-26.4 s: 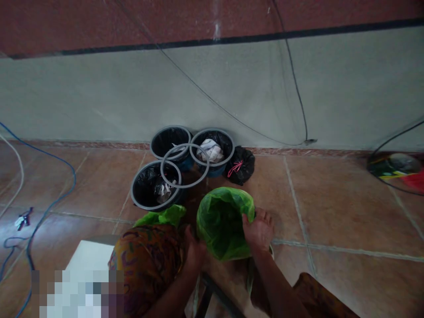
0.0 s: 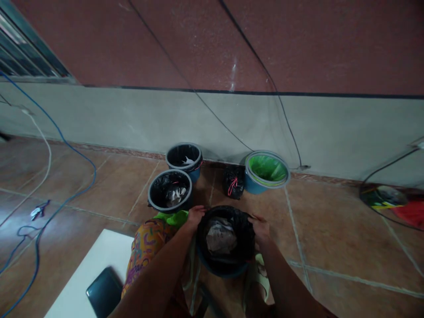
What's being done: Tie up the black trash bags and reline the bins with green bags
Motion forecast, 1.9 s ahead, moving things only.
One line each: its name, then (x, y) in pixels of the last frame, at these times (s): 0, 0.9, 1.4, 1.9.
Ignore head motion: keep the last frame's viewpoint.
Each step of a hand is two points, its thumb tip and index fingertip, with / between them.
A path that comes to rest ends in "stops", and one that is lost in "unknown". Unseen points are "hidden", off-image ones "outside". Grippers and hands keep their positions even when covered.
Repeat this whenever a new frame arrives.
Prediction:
left hand: (207, 210)/(205, 207) (206, 209)/(208, 209) (198, 209)/(202, 211) (193, 203)/(195, 206)
right hand: (249, 217)/(251, 213) (254, 226)/(253, 225) unknown

